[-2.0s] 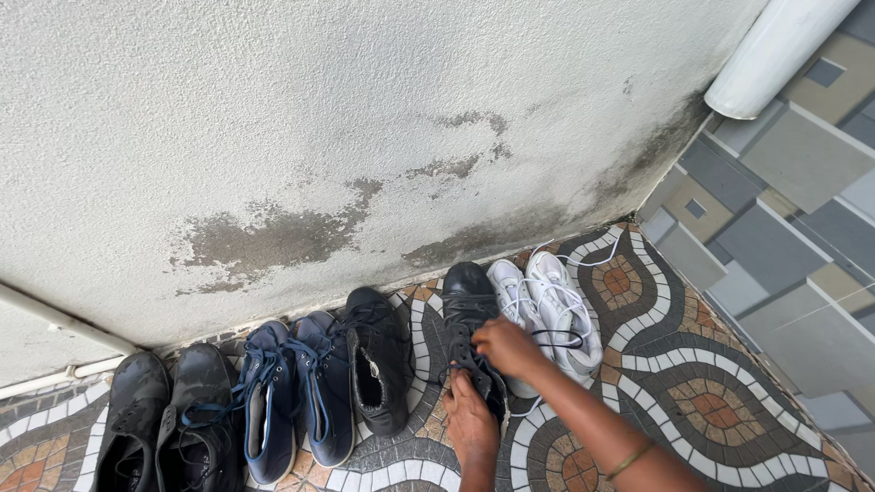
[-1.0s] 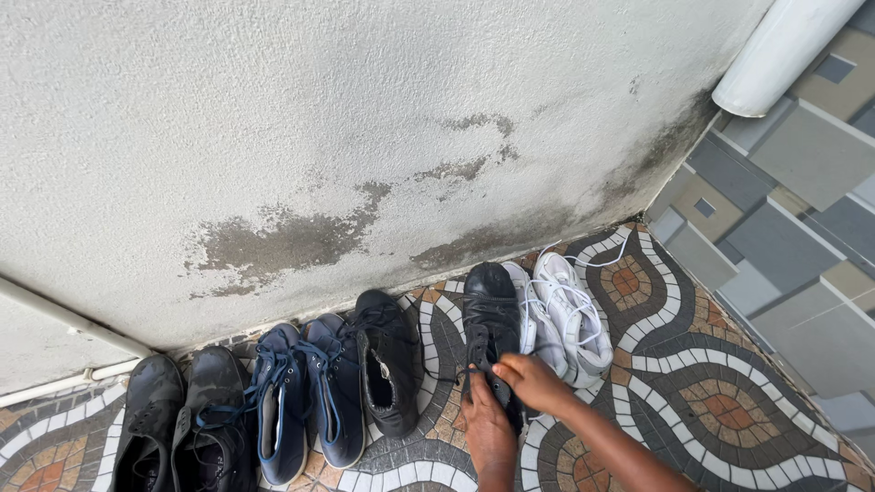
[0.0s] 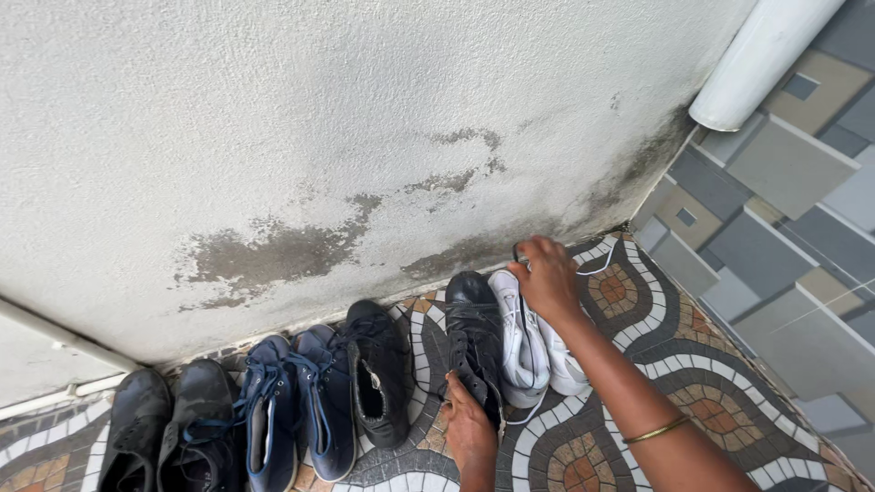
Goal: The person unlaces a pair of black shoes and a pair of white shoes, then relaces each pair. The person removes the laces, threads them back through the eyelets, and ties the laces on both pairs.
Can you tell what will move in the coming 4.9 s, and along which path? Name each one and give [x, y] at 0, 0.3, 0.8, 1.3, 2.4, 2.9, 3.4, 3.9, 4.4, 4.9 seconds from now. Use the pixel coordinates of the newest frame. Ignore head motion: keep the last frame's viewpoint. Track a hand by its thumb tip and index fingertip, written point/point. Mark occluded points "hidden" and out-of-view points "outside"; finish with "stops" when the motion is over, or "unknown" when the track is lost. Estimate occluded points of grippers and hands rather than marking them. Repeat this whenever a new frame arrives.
black high-top shoe: [474, 342] [470, 329] [453, 342] [469, 340] [484, 339] [491, 334] [491, 336] [466, 350] [447, 348] [416, 355]
black shoelace: [511, 317] [476, 341] [483, 344] [506, 340] [488, 335] [496, 330] [490, 337] [474, 338] [490, 328] [468, 334]
left hand: [473, 410]/[443, 373] [464, 408]/[437, 376] [446, 408]/[422, 377] [455, 404]/[441, 374] [453, 393]/[443, 376] [453, 371]/[446, 365] [443, 360]/[438, 366] [417, 355]/[414, 370] [427, 387]/[421, 376] [414, 414]/[403, 391]
right hand: [506, 260]/[517, 247] [475, 367]/[471, 353] [510, 308]/[506, 315] [527, 320]/[536, 299] [471, 384]/[466, 387] [468, 375]/[465, 374] [455, 367]/[457, 374] [473, 386]/[475, 390] [537, 289]/[530, 270] [443, 370]/[430, 359]

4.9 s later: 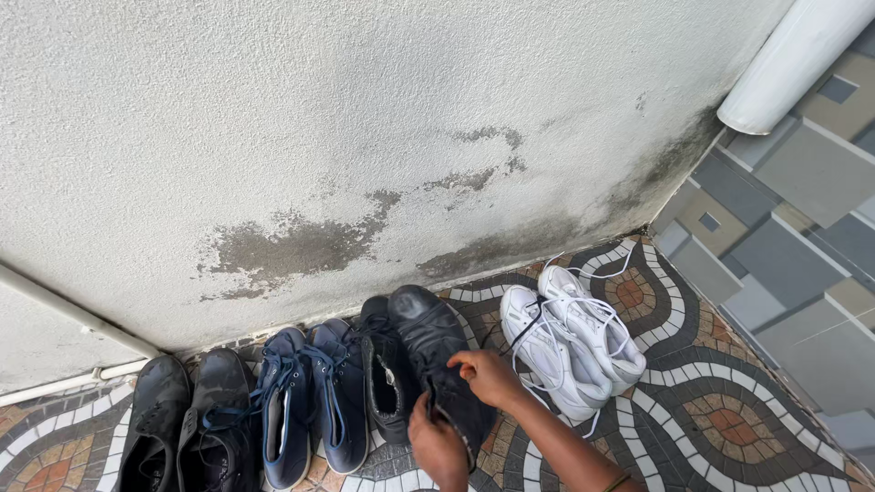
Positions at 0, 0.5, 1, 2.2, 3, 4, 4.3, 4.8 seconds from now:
black high-top shoe: [437, 358] [502, 333] [480, 338] [468, 320] [467, 337] [435, 367] [434, 366] [453, 379]
black shoelace: [489, 339] [504, 329] [521, 324] [477, 336] [493, 345] [485, 342] [483, 343] [476, 359]
left hand: [435, 417]/[424, 394] [489, 399]/[483, 367] [474, 398]/[464, 364] [497, 367]/[483, 351] [483, 344]/[489, 344] [474, 369]/[478, 353] [473, 368]/[478, 364] [480, 370]/[479, 360]
right hand: [464, 373]/[452, 362] [497, 348]/[500, 346] [580, 276]/[591, 261] [461, 334]/[460, 338] [506, 346]/[517, 344] [490, 348]/[482, 363] [487, 341]/[485, 362] [477, 367]/[481, 377]

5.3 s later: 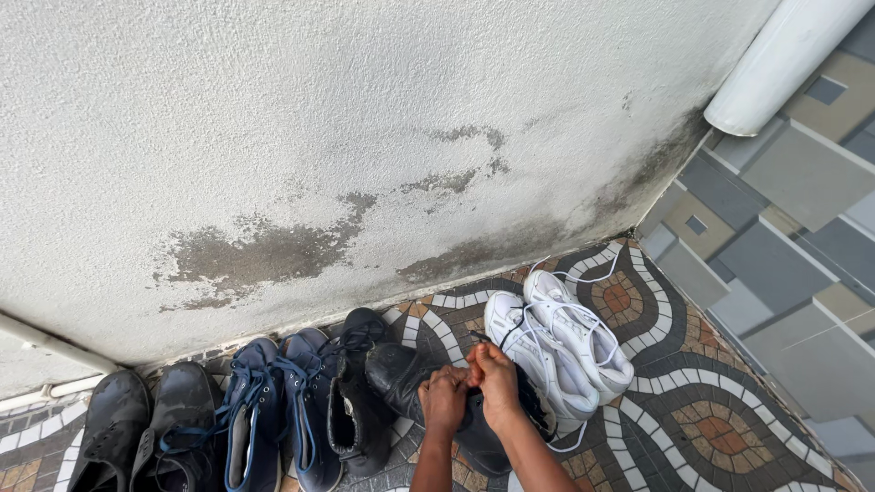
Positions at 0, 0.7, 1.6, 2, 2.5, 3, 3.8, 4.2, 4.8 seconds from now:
black high-top shoe: [444, 394] [471, 402] [465, 397] [468, 377] [471, 390] [464, 382] [468, 367] [446, 359] [454, 362]
black shoelace: [479, 344] [500, 344] [476, 354] [471, 355] [484, 333] [471, 365] [444, 378] [424, 368] [439, 358]
left hand: [466, 381]/[465, 376] [471, 371]/[473, 365] [480, 386]/[481, 383] [481, 355]/[476, 352] [483, 367]/[482, 366] [488, 358]/[477, 364] [431, 390]/[430, 399] [464, 348]/[458, 355] [470, 374]/[461, 377]
right hand: [475, 344]/[467, 362] [503, 332]/[493, 344] [484, 339]/[479, 354] [467, 366]/[465, 382] [499, 314]/[490, 328] [465, 387]/[465, 401] [497, 355]/[499, 343] [473, 376]/[475, 373] [482, 357]/[496, 352]

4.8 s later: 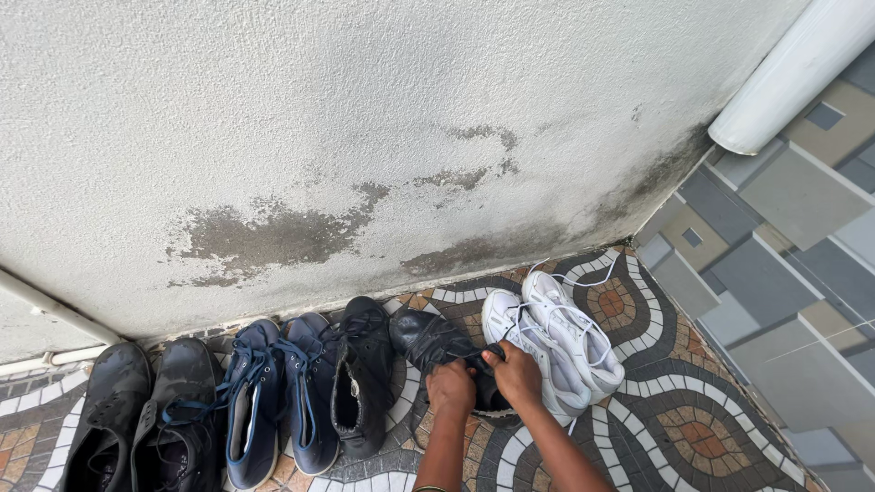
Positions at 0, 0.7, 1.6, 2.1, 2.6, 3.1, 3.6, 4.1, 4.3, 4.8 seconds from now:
black shoelace: [442, 351] [443, 340] [440, 348] [427, 349] [435, 347] [435, 334] [443, 353] [429, 336] [432, 333] [433, 349]
left hand: [471, 368]/[462, 371] [458, 328]/[463, 339] [424, 340]/[404, 316] [457, 350]/[455, 346] [404, 334]/[402, 328] [455, 358]/[449, 350] [420, 330]/[429, 326] [463, 357]/[459, 348] [455, 351]/[452, 348] [415, 304]/[418, 306]

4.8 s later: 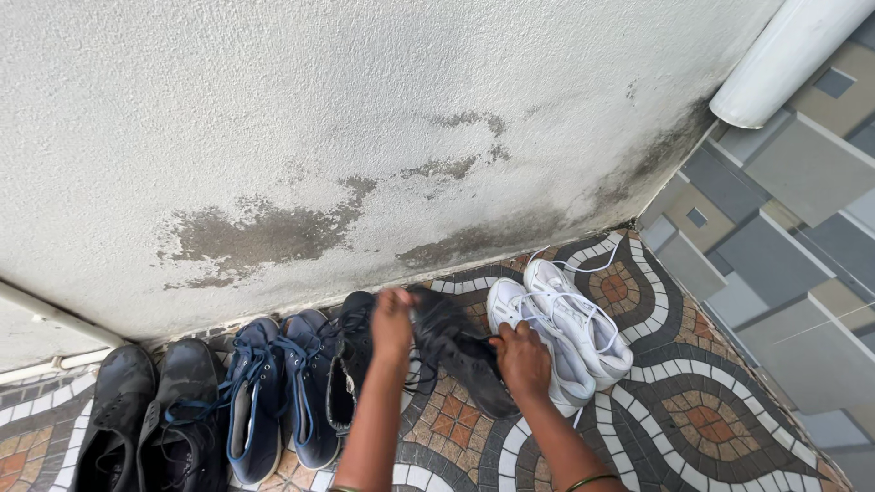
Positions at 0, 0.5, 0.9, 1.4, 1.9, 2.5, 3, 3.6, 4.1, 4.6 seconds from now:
black high-top shoe: [462, 351] [454, 337] [451, 344] [454, 357] [434, 345] [459, 361] [457, 362] [455, 379] [451, 386] [486, 382]
black shoelace: [427, 342] [429, 330] [429, 331] [452, 281] [537, 214] [459, 310] [455, 303] [457, 334] [457, 340] [457, 355]
left hand: [407, 296]/[411, 299] [456, 345]/[450, 340] [439, 336]/[433, 341] [445, 215]/[457, 208] [544, 214]/[556, 208] [440, 357]/[442, 334] [432, 369]/[431, 357] [435, 371]/[437, 367] [440, 377]/[438, 374] [480, 394]/[467, 388]
right hand: [490, 341]/[503, 338] [481, 352]/[494, 347] [469, 362]/[473, 358] [465, 362]/[474, 354] [454, 346]/[466, 317] [471, 298]/[463, 305] [486, 306]/[479, 287] [476, 371]/[451, 372] [457, 384]/[458, 380] [474, 368]/[479, 374]

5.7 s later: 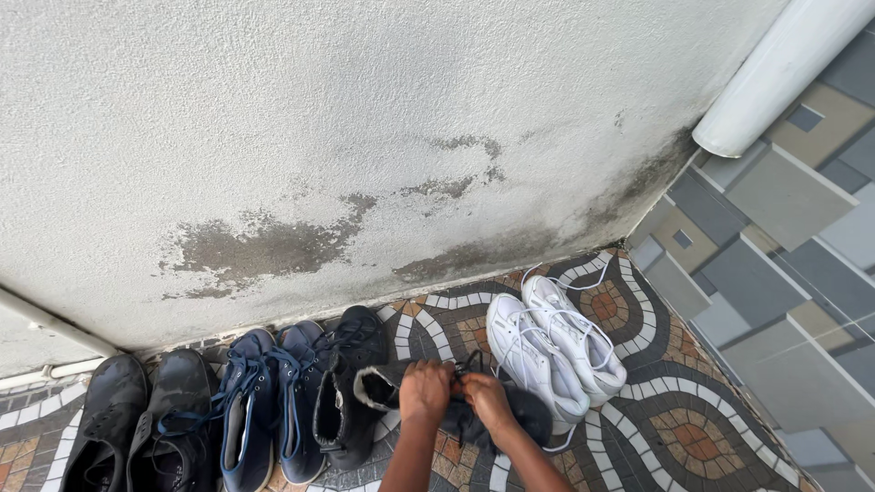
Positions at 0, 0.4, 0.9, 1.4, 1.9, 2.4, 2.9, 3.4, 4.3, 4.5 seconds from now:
black high-top shoe: [458, 407] [451, 411] [450, 406] [435, 351] [455, 368] [457, 362] [454, 354] [450, 353] [455, 354] [466, 359]
black shoelace: [465, 377] [458, 381] [457, 383] [445, 367] [490, 366] [474, 354] [538, 320] [499, 343] [522, 309] [517, 310]
left hand: [447, 379]/[446, 378] [443, 373]/[443, 372] [440, 359]/[441, 362] [410, 329]/[415, 328] [428, 338]/[425, 338] [430, 340]/[429, 342] [416, 333]/[416, 334] [417, 331]/[416, 333] [419, 334]/[419, 334] [443, 335]/[441, 337]
right hand: [465, 388]/[457, 390] [457, 382]/[448, 386] [455, 377]/[449, 384] [426, 430]/[429, 411] [521, 327]/[521, 312] [462, 368]/[470, 364] [624, 240]/[612, 241] [466, 378]/[470, 339] [565, 260]/[553, 259] [548, 273]/[538, 273]

